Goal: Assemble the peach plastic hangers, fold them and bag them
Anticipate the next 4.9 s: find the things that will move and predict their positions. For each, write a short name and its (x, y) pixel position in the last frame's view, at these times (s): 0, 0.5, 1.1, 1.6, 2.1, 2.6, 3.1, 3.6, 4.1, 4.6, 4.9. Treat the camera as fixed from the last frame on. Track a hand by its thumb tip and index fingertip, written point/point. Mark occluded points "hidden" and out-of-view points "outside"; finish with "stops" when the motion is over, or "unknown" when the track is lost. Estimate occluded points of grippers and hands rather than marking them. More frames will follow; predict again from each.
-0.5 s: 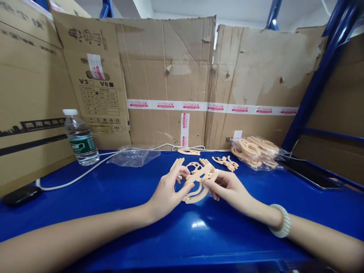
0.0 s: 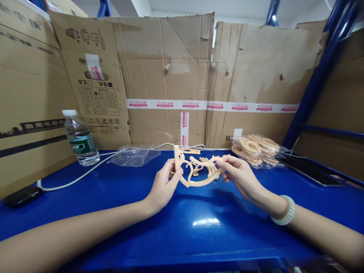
peach plastic folding hanger: (195, 171) (190, 181) (192, 194) (184, 209) (183, 213) (184, 214) (182, 199) (183, 193) (187, 193) (189, 183) (188, 183)
curved peach hanger arm: hidden hidden (221, 163) (226, 186) (227, 202) (231, 214) (184, 200) (190, 196) (194, 189) hidden hidden
small peach hanger clip: hidden hidden hidden hidden hidden hidden hidden (232, 156) (193, 216) (200, 199) (199, 199)
left hand: (183, 167)/(184, 164) (188, 173)/(190, 177) (200, 192)/(193, 196) (201, 188)/(199, 193) (199, 188)/(193, 201) (200, 189)/(195, 200) (199, 179)/(196, 192) (194, 176)/(198, 179) (194, 175)/(198, 173) (196, 171)/(192, 188) (193, 169)/(191, 191)
right hand: (216, 160)/(219, 167) (206, 175)/(206, 170) (208, 178)/(210, 177) (205, 186)/(202, 187) (210, 195)/(200, 196) (214, 198)/(206, 202) (226, 154)/(221, 156) (235, 159)/(230, 159) (198, 225)/(190, 217) (202, 194)/(204, 197) (205, 195)/(207, 204)

